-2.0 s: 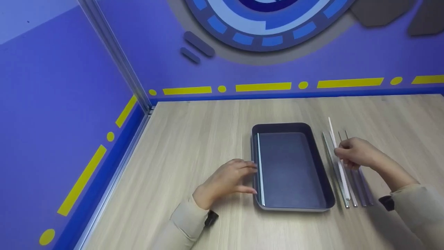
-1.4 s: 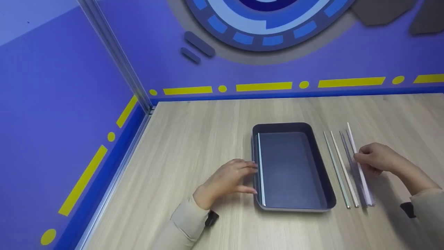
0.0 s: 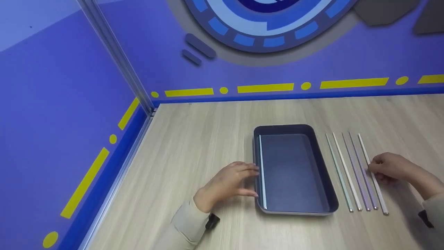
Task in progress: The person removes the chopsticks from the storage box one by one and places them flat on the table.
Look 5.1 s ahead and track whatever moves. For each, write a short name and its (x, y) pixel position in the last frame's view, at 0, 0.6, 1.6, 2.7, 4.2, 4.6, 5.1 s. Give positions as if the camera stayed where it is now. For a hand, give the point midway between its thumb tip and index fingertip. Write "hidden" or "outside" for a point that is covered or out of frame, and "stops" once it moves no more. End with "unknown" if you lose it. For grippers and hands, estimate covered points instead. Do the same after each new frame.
right hand: (373, 174) (371, 172) (375, 172) (332, 155) (274, 171) (267, 171) (265, 175)

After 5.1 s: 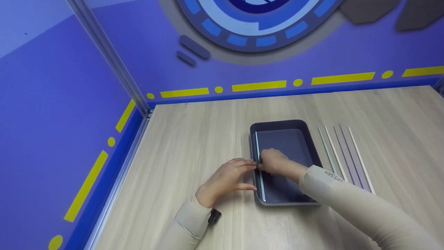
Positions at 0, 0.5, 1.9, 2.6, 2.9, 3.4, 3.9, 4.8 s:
light blue chopstick: (260, 167) (261, 167) (272, 157) (284, 155) (290, 154) (303, 152) (315, 150) (337, 151)
right hand: (263, 170) (263, 170) (274, 161) (289, 160) (295, 159) (308, 157) (319, 156) (343, 158)

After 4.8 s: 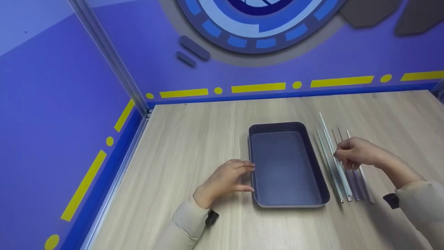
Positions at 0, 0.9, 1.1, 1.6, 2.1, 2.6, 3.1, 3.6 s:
light blue chopstick: (335, 154) (356, 160) (360, 161) (368, 164) (369, 167) stops
right hand: (341, 161) (361, 167) (364, 168) (372, 171) stops

